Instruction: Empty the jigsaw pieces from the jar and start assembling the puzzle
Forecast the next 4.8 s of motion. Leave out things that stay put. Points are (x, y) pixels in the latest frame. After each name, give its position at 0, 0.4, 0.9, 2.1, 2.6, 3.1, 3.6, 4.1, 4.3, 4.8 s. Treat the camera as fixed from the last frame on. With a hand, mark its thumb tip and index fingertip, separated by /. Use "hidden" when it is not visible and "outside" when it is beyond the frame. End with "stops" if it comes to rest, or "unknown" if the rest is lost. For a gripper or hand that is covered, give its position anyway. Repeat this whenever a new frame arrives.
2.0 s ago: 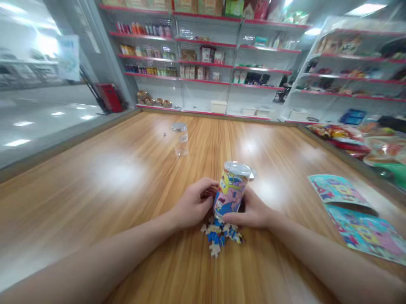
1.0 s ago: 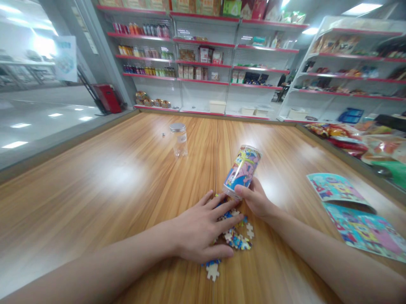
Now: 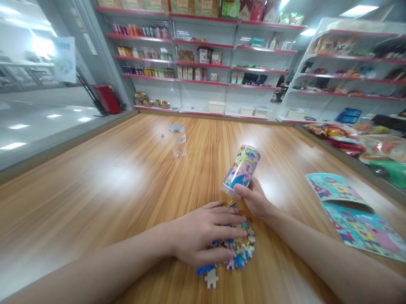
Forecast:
clear plastic puzzle jar: (241, 171) (241, 170) (223, 190) (215, 185) (215, 185) (217, 193) (217, 194) stops
blue cartoon picture sheet: (242, 170) (241, 166) (220, 187) (211, 185) (214, 186) (213, 193) (214, 194) stops
left hand: (233, 261)/(253, 237) (224, 213)/(233, 198) (219, 198)/(210, 173) (218, 197)/(209, 175) (203, 175)/(204, 187) (199, 174)/(204, 197) (201, 176)/(209, 194) (198, 174)/(204, 193) (203, 178)/(203, 194) (198, 177)/(206, 188)
right hand: (235, 185)/(232, 179) (247, 171)/(235, 181) (243, 177)/(224, 204) (226, 200)/(233, 196) (229, 199)/(231, 182) (224, 207)/(234, 187) (222, 212)/(234, 191) (245, 202)/(225, 189) (245, 200)/(224, 190) (234, 197)/(228, 188)

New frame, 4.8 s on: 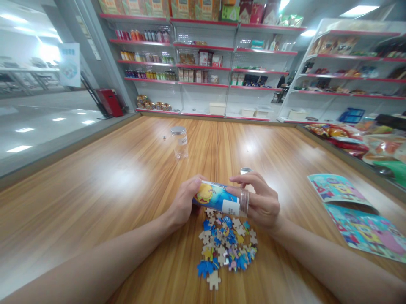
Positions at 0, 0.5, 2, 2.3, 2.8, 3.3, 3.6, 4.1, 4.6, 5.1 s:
clear plastic puzzle jar: (220, 198) (217, 192) (217, 195) (218, 192) (218, 191) (216, 186) (216, 186) (214, 188) (214, 191) (217, 190)
blue cartoon picture sheet: (218, 198) (215, 192) (216, 195) (217, 192) (218, 191) (219, 187) (219, 186) (216, 188) (215, 191) (220, 191)
left hand: (199, 179)/(208, 190) (195, 173)/(199, 188) (195, 176)/(202, 183) stops
right hand: (235, 198)/(229, 189) (234, 194)/(229, 192) (233, 200)/(224, 200) (231, 196)/(226, 199) (237, 193)/(229, 189) (229, 185)/(226, 192) (230, 184)/(230, 193) (230, 192)/(223, 189) (226, 197)/(223, 195) (232, 190)/(226, 191)

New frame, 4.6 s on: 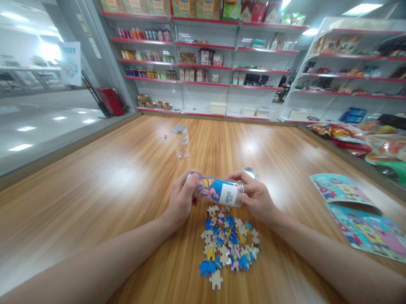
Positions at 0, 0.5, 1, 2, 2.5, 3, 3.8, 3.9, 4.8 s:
clear plastic puzzle jar: (216, 190) (219, 190) (217, 188) (219, 189) (215, 184) (219, 189) (221, 187) (220, 183) (188, 176)
blue cartoon picture sheet: (218, 191) (222, 191) (221, 189) (223, 190) (218, 185) (218, 192) (219, 188) (219, 185) (234, 175)
left hand: (197, 174)/(202, 182) (202, 177)/(204, 181) (198, 176)/(203, 184) (203, 183)/(205, 180) (196, 172)/(203, 182) (200, 173)/(206, 184) (200, 174)/(204, 183) (200, 174)/(204, 181) (183, 167)/(193, 173)
right hand: (228, 196)/(225, 194) (234, 189)/(228, 191) (237, 187)/(232, 192) (230, 197)/(226, 194) (237, 189)/(231, 188) (236, 193)/(232, 189) (231, 188)/(224, 185) (231, 185)/(224, 183) (251, 176)/(247, 178)

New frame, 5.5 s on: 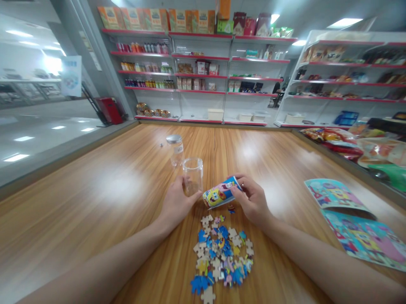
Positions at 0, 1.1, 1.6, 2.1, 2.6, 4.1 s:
clear plastic puzzle jar: (193, 177) (190, 153) stops
blue cartoon picture sheet: (222, 193) (217, 194) (218, 195) (216, 201) (213, 203) (212, 187)
left hand: (201, 193)/(193, 182) (194, 185)/(190, 175) (209, 194)/(212, 190) (213, 201)/(221, 190) (211, 202)/(214, 189) (199, 182)/(198, 179)
right hand: (233, 188)/(232, 192) (228, 190)/(232, 198) (230, 189)/(229, 188) (232, 198)/(230, 200) (232, 200)/(232, 204) (228, 189)/(224, 182)

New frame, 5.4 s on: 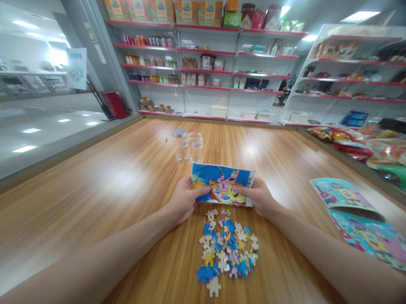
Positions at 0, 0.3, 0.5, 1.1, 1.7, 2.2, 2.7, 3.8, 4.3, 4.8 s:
blue cartoon picture sheet: (222, 185) (223, 185) (223, 186) (222, 181) (226, 178) (227, 174) (222, 175) stops
round silver jar lid: hidden hidden hidden hidden hidden (253, 177) (251, 177) (241, 172) stops
right hand: (234, 190)/(230, 181) (235, 189)/(231, 183) (237, 188)/(234, 188) (235, 184)/(231, 181) (233, 178)/(235, 183) (250, 178)/(243, 176) (248, 177)/(247, 178) (235, 182)/(234, 172) (238, 182)/(235, 169) (245, 182)/(235, 170)

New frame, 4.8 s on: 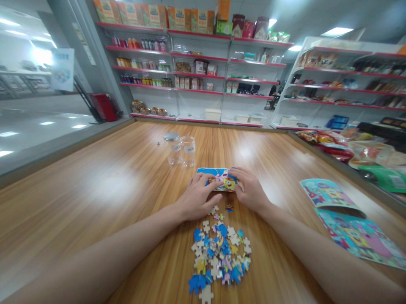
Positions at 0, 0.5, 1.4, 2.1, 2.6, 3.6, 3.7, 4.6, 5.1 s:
left hand: (220, 196)/(224, 184) (206, 182)/(205, 169) (192, 164)/(191, 171) (220, 250)/(230, 237) (213, 245)/(226, 234) (213, 249)/(220, 245) (212, 247)/(217, 246) (213, 244)/(216, 245) (213, 244)/(222, 244)
right hand: (238, 185)/(228, 173) (240, 183)/(230, 172) (251, 169)/(251, 177) (240, 217)/(235, 219) (239, 251)/(231, 231) (238, 242)/(230, 235) (236, 241)/(231, 236) (231, 228)/(237, 234) (231, 225)/(224, 218)

